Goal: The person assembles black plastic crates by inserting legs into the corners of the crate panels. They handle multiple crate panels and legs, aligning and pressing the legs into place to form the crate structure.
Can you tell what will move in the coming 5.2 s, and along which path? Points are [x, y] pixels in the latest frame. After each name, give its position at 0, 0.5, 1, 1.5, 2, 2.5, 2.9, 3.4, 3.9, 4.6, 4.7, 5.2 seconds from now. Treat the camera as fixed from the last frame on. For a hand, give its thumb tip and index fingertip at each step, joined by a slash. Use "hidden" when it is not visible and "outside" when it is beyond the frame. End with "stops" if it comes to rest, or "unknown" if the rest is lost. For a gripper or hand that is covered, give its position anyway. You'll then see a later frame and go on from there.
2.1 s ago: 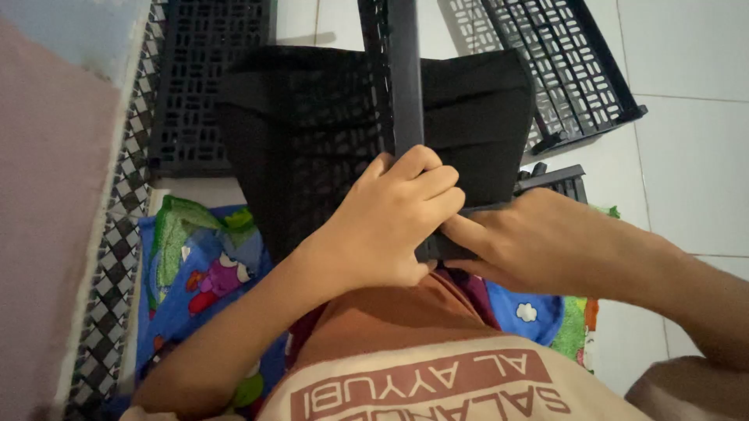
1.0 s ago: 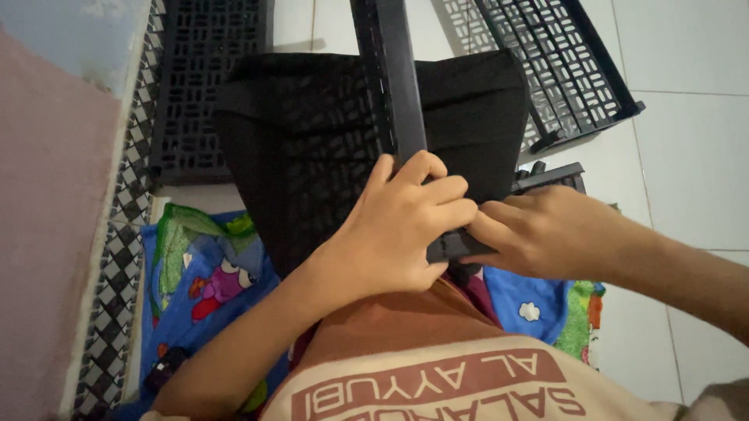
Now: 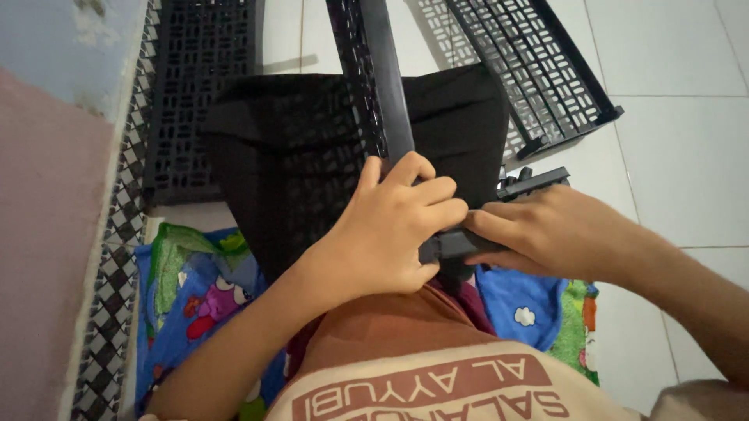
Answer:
black perforated crate panel: [374, 99] [354, 88] [385, 72] [396, 77] outside outside outside outside outside outside outside [394, 0]
black plastic crate leg: [497, 236] [561, 171] [535, 188] hidden hidden hidden hidden hidden hidden hidden hidden hidden
black plastic crate leg: hidden [461, 231] [494, 269] [460, 252] [521, 207] [512, 199] [542, 221] [561, 177] [557, 167] [556, 174] [563, 157] [533, 196]
left hand: [431, 266]/[454, 222] [401, 255]/[410, 227] [449, 229]/[452, 201] [459, 32]/outside [423, 129]/[383, 31] [405, 79]/[383, 111] [422, 87]/[397, 86] [439, 42]/[388, 7] [434, 75]/[369, 10] [428, 78]/[361, 9] [429, 88]/[358, 22] [426, 92]/[388, 60]
right hand: [482, 272]/[477, 230] [543, 185]/[553, 171] [533, 183]/[536, 171] [403, 263]/[416, 230] [438, 210]/[444, 165] [430, 197]/[444, 155] [416, 200]/[440, 168] [418, 172]/[453, 148] [429, 181]/[450, 146] [433, 187]/[437, 139] [447, 185]/[438, 136] [433, 185]/[437, 159]

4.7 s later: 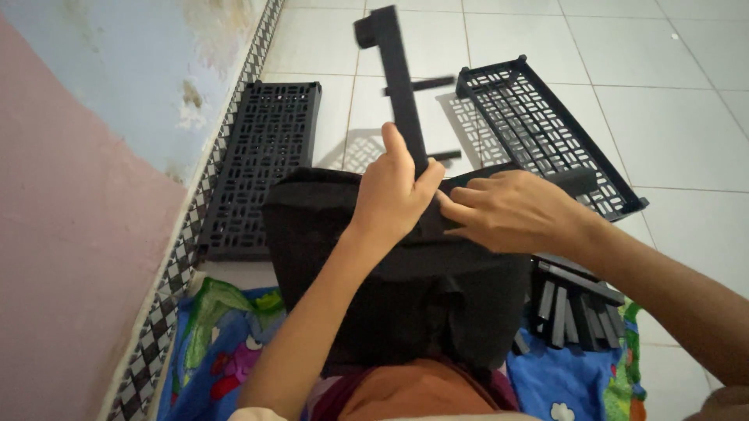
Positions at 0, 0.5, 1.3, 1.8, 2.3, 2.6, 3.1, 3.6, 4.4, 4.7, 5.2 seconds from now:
black perforated crate panel: [404, 111] [412, 113] [415, 119] [415, 122] [413, 120] [408, 118] [345, 147] [341, 165] [335, 150] [356, 109] [419, 139]
black plastic crate leg: [517, 196] [507, 226] [506, 222] [509, 219] [507, 226] [514, 228] [566, 251] [556, 238] [567, 254] [567, 254] hidden
black plastic crate leg: hidden hidden hidden hidden hidden hidden [424, 67] [482, 11] [589, 17] [670, 38] [569, 229]
black plastic crate leg: [433, 83] [443, 85] [446, 84] [444, 90] [443, 86] [441, 82] [472, 123] [547, 92] [575, 158] [574, 179] [513, 211]
left hand: [437, 165]/[389, 126] [435, 168]/[409, 148] [438, 179]/[411, 146] [436, 176]/[413, 153] [432, 176]/[412, 154] [429, 175]/[412, 160] [316, 188]/[297, 168] [242, 230]/[232, 195] [214, 227]/[201, 185] [216, 177]/[199, 133] [249, 127]/[251, 119]
right hand: [455, 236]/[446, 198] [445, 237]/[447, 216] [446, 244]/[449, 220] [445, 242]/[440, 216] [439, 244]/[442, 216] [448, 250]/[455, 225] [551, 255]/[561, 251] [541, 236]/[563, 215] [663, 139]/[589, 149] [593, 179]/[569, 180] [574, 183]/[574, 198]

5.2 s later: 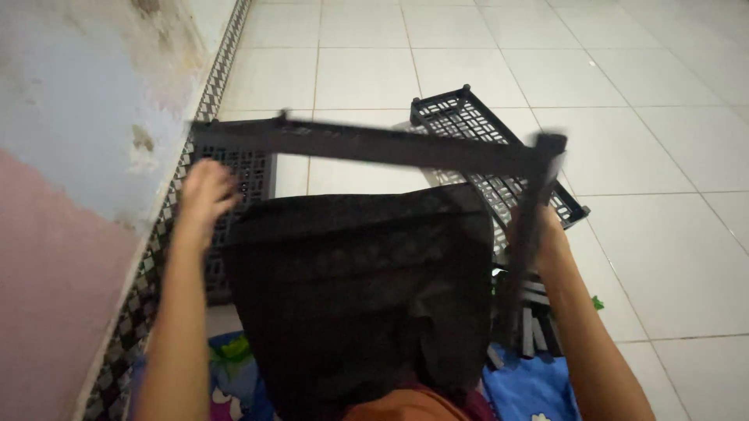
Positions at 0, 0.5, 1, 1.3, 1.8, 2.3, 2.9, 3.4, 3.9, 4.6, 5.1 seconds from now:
black perforated crate panel: [380, 170] [426, 147] [386, 164] [374, 185] [361, 191] [369, 189] [373, 186] [366, 175] [387, 181] [381, 139] [378, 128]
black plastic crate leg: [523, 246] [522, 194] [468, 268] [442, 276] [427, 289] [442, 305] [454, 303] [564, 242] [523, 267] hidden hidden
black plastic crate leg: [473, 231] [405, 275] [418, 313] [406, 314] hidden hidden hidden [418, 292] [450, 290] [475, 239] [476, 221]
left hand: [215, 167]/[217, 159] [373, 244]/[306, 189] [415, 291]/[434, 225] [386, 293]/[395, 261] [376, 306]/[386, 278] [386, 313]/[394, 293] [398, 315]/[409, 290] [376, 281]/[400, 272] [437, 243]/[440, 238] [405, 265]/[408, 203] [402, 241]/[398, 172]
right hand: [524, 202]/[525, 216] [504, 195]/[510, 200] [449, 294]/[472, 259] [434, 304]/[457, 285] [417, 314]/[427, 285] [433, 329]/[432, 295] [445, 329]/[447, 297] [559, 263]/[560, 254] [517, 269]/[521, 245] [407, 268]/[423, 238] [399, 244]/[422, 219]

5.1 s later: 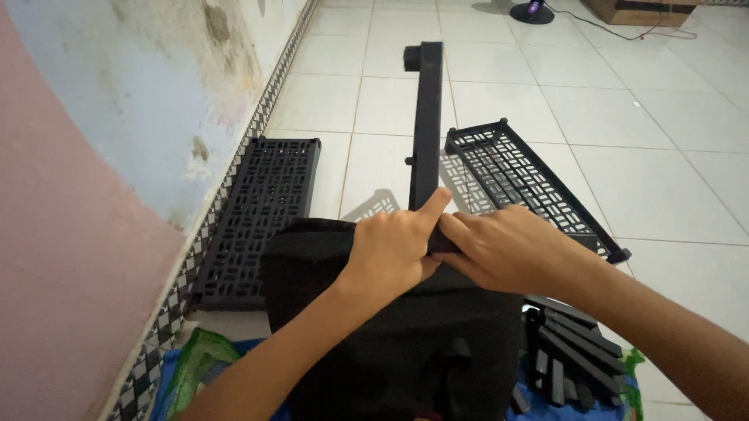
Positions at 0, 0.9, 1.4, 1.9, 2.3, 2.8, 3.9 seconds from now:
black perforated crate panel: [426, 146] [425, 143] [420, 143] [421, 138] [428, 109] stops
black plastic crate leg: [521, 243] [519, 250] [504, 253] [498, 243] [502, 184] [508, 181] [496, 177]
left hand: [442, 258]/[444, 189] [445, 260]/[442, 204] [445, 263]/[444, 211] [447, 256]/[442, 202] [446, 200]/[447, 109] [467, 116]/[418, 17] [447, 82]/[418, 5]
right hand: [440, 261]/[463, 238] [434, 263]/[458, 243] [444, 274]/[454, 244] [445, 264]/[456, 241] [451, 206]/[456, 186] [451, 204]/[439, 171] [438, 192]/[450, 173]

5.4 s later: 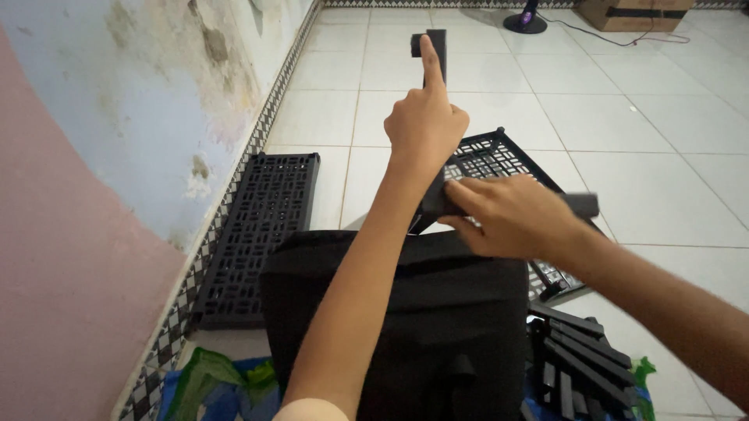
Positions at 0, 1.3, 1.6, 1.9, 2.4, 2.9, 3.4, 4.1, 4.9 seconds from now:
black perforated crate panel: [431, 140] [429, 153] [411, 159] [417, 164] [432, 177] [430, 184] [359, 174] [464, 168] [554, 184]
black plastic crate leg: [521, 206] [521, 221] [502, 236] [512, 230] [517, 248] [515, 265] [579, 296] hidden hidden
left hand: [446, 112]/[416, 36] [441, 132]/[402, 56] [427, 134]/[394, 60] [431, 140]/[401, 64] [444, 150]/[423, 72] [445, 158]/[427, 82] [376, 166]/[363, 149] [383, 184]/[380, 179] [330, 192]/[332, 184]
right hand: [442, 219]/[454, 197] [450, 245]/[458, 218] [430, 249]/[439, 223] [441, 256]/[448, 228] [446, 263]/[451, 233] [445, 272]/[449, 238] [555, 298]/[561, 292] [556, 244]/[523, 228] [532, 212]/[533, 205]

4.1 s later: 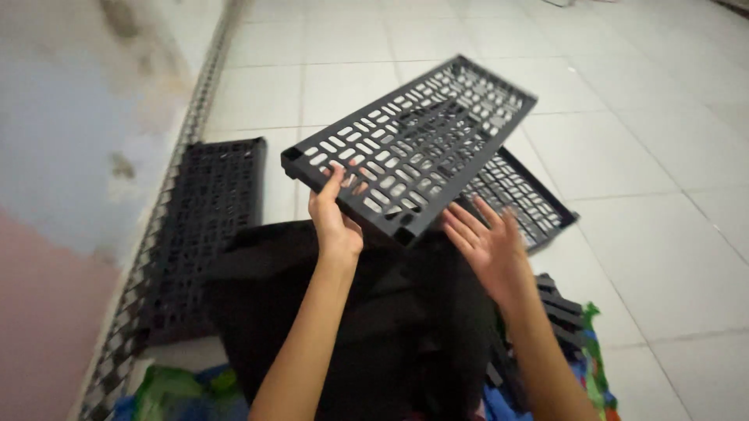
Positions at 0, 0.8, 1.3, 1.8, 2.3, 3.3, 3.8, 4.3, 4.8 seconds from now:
black perforated crate panel: [412, 146] [503, 155] [452, 187] [403, 219] stops
black perforated crate panel: [208, 228] [208, 228] [208, 228] [206, 234] [200, 231] [163, 230] [166, 214] [164, 199] [178, 198]
black perforated crate panel: hidden hidden hidden hidden hidden [175, 243] [169, 222] [163, 201] [176, 201]
left hand: [336, 168]/[332, 163] [282, 182]/[284, 173] [202, 311]/[196, 321] [208, 309]/[199, 327] [188, 306]/[187, 324] [158, 256]/[131, 273] [137, 259]/[136, 247] [142, 259]/[134, 250] [135, 240]/[136, 237]
right hand: [507, 213]/[477, 200] [485, 183]/[486, 177] [488, 184]/[483, 182] [461, 177]/[474, 164] [428, 187]/[437, 176] [352, 220]/[351, 214] [167, 286]/[168, 225] [171, 269]/[177, 206] [174, 273]/[178, 211]

